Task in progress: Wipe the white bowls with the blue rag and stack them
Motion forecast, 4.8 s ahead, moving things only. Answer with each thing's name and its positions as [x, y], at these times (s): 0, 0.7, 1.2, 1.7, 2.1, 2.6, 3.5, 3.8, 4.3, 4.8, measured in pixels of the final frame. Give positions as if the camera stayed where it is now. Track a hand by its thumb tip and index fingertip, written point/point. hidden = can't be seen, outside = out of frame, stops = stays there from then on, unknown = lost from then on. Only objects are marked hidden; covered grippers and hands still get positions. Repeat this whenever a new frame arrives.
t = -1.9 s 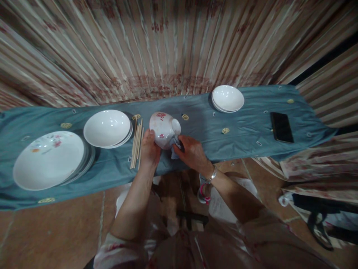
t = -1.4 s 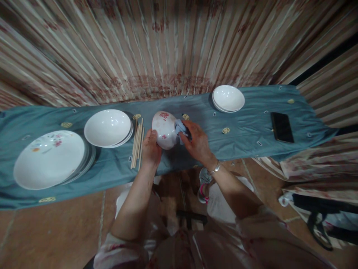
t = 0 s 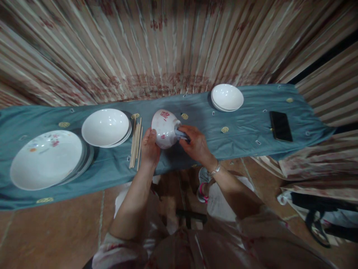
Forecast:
white bowl with red rim and pattern: [165, 129] [167, 128] [167, 128] [166, 128] [167, 129] [172, 128] [187, 133] [193, 130] [219, 106] [224, 101]
blue rag: [181, 134] [182, 125] [183, 131] [182, 133] [183, 127] [188, 134] [203, 142] [215, 149] [228, 136] [228, 127]
left hand: [156, 127]/[156, 125] [159, 128]/[160, 129] [157, 128]/[159, 127] [157, 127]/[159, 127] [160, 128]/[161, 129] [166, 128]/[169, 132] [195, 146]/[200, 140] [202, 146]/[205, 140] [205, 143]/[207, 126] [197, 146]/[199, 130]
right hand: [182, 139]/[175, 131] [184, 130]/[179, 122] [185, 135]/[180, 129] [182, 136]/[176, 128] [184, 131]/[179, 123] [188, 135]/[184, 133] [198, 128]/[199, 131] [209, 132]/[208, 136] [234, 116]/[228, 118] unknown

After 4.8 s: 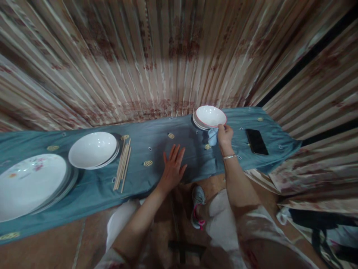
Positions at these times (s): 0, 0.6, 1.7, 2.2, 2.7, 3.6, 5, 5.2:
plain white bowl: [93, 149] [93, 149] [93, 149] [94, 152] [101, 151] [157, 146] [159, 153] [159, 153]
blue rag: [212, 144] [212, 136] [164, 164] [152, 169] [150, 169] [175, 165] [166, 160] [167, 154]
left hand: [183, 164]/[185, 149] [179, 164]/[179, 149] [108, 163]/[109, 158] [106, 161]/[110, 158] [111, 164]/[118, 161] [144, 157]/[142, 151] [158, 158]/[148, 148] [158, 158]/[149, 149]

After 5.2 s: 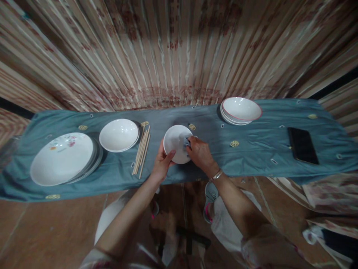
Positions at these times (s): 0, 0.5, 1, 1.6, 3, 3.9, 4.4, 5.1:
blue rag: [186, 145] [187, 134] [175, 133] [172, 146] [188, 135] [173, 143] [177, 156] [187, 155]
right hand: [189, 145]/[187, 142] [189, 133]/[187, 126] [176, 137]/[170, 131] [172, 145]/[166, 146] [182, 143]/[177, 145] [171, 147]/[167, 143] [170, 159]/[169, 156] [185, 164]/[181, 162]

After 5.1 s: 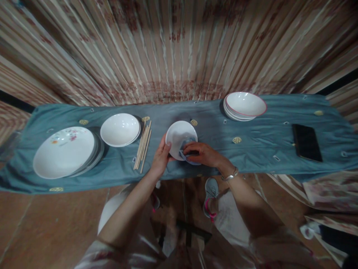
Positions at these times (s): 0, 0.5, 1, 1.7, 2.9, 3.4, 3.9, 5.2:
blue rag: [189, 151] [197, 137] [193, 129] [184, 123] [174, 145] [173, 150] [180, 154] [188, 127]
right hand: [186, 159]/[182, 157] [195, 147]/[190, 145] [194, 137]/[190, 134] [181, 134]/[178, 132] [176, 150]/[169, 147] [178, 157]/[171, 160] [188, 159]/[185, 166] [185, 138]/[178, 134]

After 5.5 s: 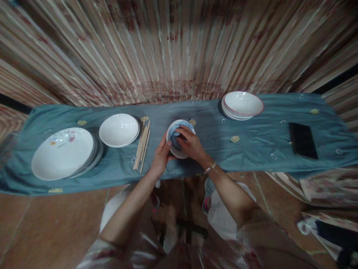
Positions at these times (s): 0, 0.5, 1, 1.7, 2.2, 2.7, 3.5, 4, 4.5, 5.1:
blue rag: [176, 135] [176, 141] [178, 145] [188, 130] [176, 136] [173, 137] [176, 142] [177, 148] [185, 143] [190, 127]
right hand: [177, 138]/[172, 131] [172, 146]/[169, 140] [180, 153]/[174, 152] [183, 141]/[176, 137] [174, 138]/[171, 130] [170, 140]/[168, 131] [173, 147]/[170, 145] [177, 153]/[173, 153] [185, 150]/[180, 150] [187, 137]/[180, 137]

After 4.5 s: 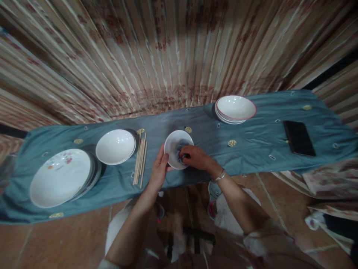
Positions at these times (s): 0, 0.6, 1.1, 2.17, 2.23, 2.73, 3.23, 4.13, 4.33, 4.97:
blue rag: [183, 152] [186, 136] [184, 133] [173, 149] [172, 150] [174, 154] [173, 144] [182, 140] [184, 141] [186, 146]
right hand: [183, 159]/[179, 160] [184, 146]/[178, 146] [181, 140]/[176, 137] [169, 148]/[166, 144] [169, 149]/[165, 146] [169, 161]/[168, 159] [175, 148]/[170, 140] [188, 136]/[184, 130] [190, 138]/[188, 134] [192, 151]/[194, 153]

